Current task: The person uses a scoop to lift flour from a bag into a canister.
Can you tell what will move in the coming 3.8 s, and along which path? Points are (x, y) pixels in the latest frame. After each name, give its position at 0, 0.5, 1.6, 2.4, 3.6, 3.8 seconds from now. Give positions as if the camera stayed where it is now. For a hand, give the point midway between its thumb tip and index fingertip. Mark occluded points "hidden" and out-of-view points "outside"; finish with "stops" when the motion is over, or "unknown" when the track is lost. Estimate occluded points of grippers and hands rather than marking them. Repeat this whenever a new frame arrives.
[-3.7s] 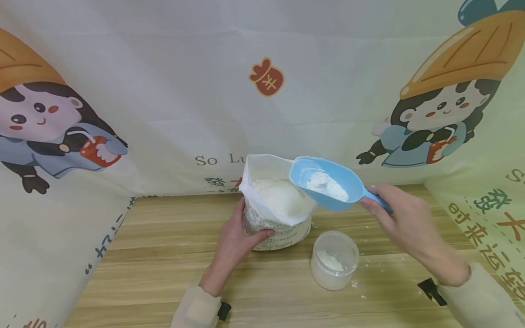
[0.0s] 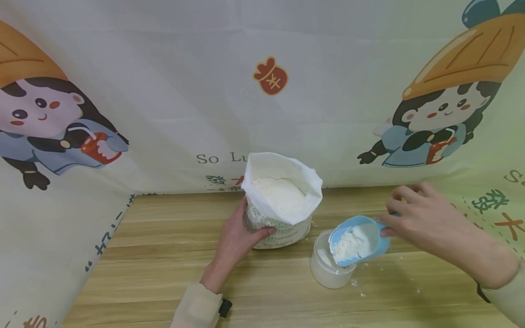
right hand: (368, 223) (360, 224) (359, 226) (359, 225) (377, 229) (379, 229)

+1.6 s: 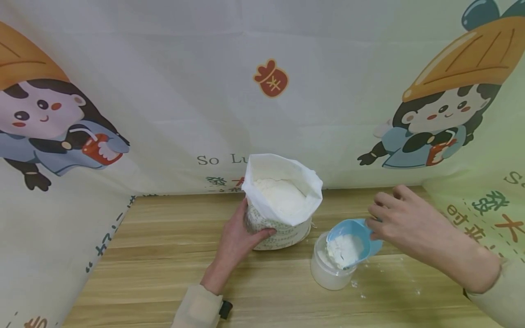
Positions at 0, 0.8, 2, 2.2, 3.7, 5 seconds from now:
blue plastic scoop: (358, 241) (357, 240) (369, 239) (370, 239) (350, 195) (298, 192)
right hand: (359, 227) (359, 227) (377, 230) (380, 231) (361, 198) (311, 187)

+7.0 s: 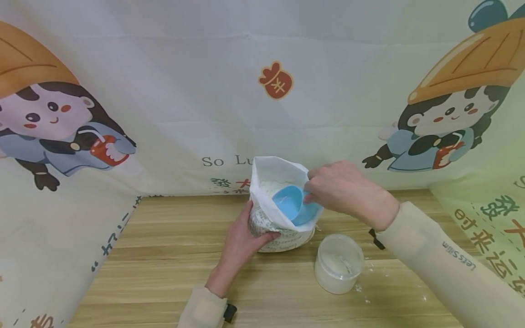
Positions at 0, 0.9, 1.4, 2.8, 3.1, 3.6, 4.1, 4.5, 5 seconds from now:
blue plastic scoop: (297, 205) (292, 203) (293, 202) (300, 193) (300, 190) (303, 183) (309, 181) (323, 182) (347, 184)
right hand: (300, 199) (298, 201) (299, 201) (311, 193) (313, 192) (316, 190) (324, 187) (339, 189) (360, 191)

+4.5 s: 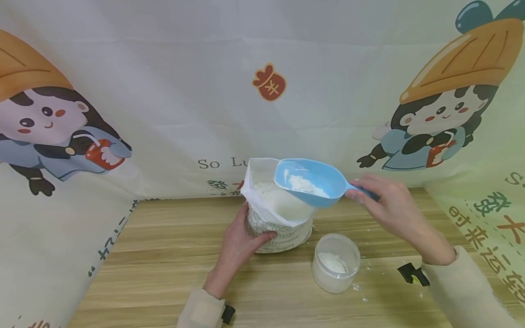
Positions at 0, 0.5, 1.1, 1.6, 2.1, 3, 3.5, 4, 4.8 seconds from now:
blue plastic scoop: (318, 182) (342, 184) (368, 195) (379, 207) (384, 221) (376, 235) (374, 238) (371, 240) (367, 241)
right hand: (334, 189) (355, 191) (379, 200) (390, 209) (395, 219) (387, 228) (381, 230) (378, 230) (372, 233)

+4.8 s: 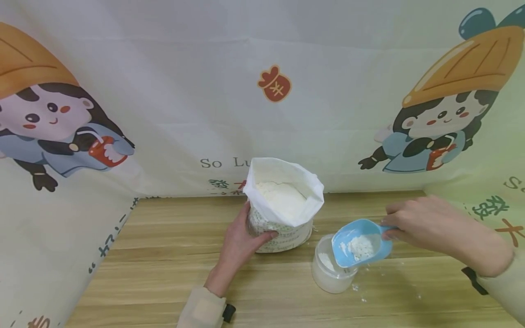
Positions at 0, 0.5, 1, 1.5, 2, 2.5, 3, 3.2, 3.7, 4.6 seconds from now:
blue plastic scoop: (367, 241) (364, 242) (363, 242) (361, 241) (362, 241) (369, 242) (372, 237) (373, 230) (363, 200) (311, 195)
right hand: (372, 233) (364, 233) (362, 230) (362, 230) (365, 233) (378, 237) (383, 233) (386, 226) (377, 202) (326, 192)

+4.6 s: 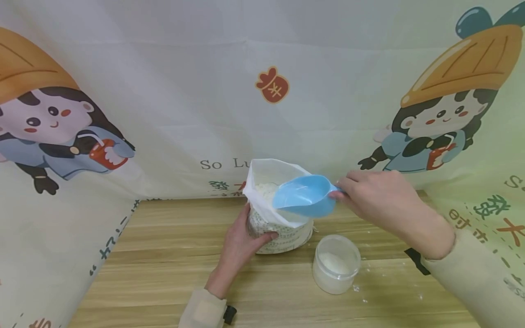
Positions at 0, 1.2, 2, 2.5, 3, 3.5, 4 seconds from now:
blue plastic scoop: (310, 196) (305, 205) (299, 207) (295, 205) (290, 203) (288, 201) (285, 200)
right hand: (325, 192) (310, 194) (297, 194) (297, 198) stops

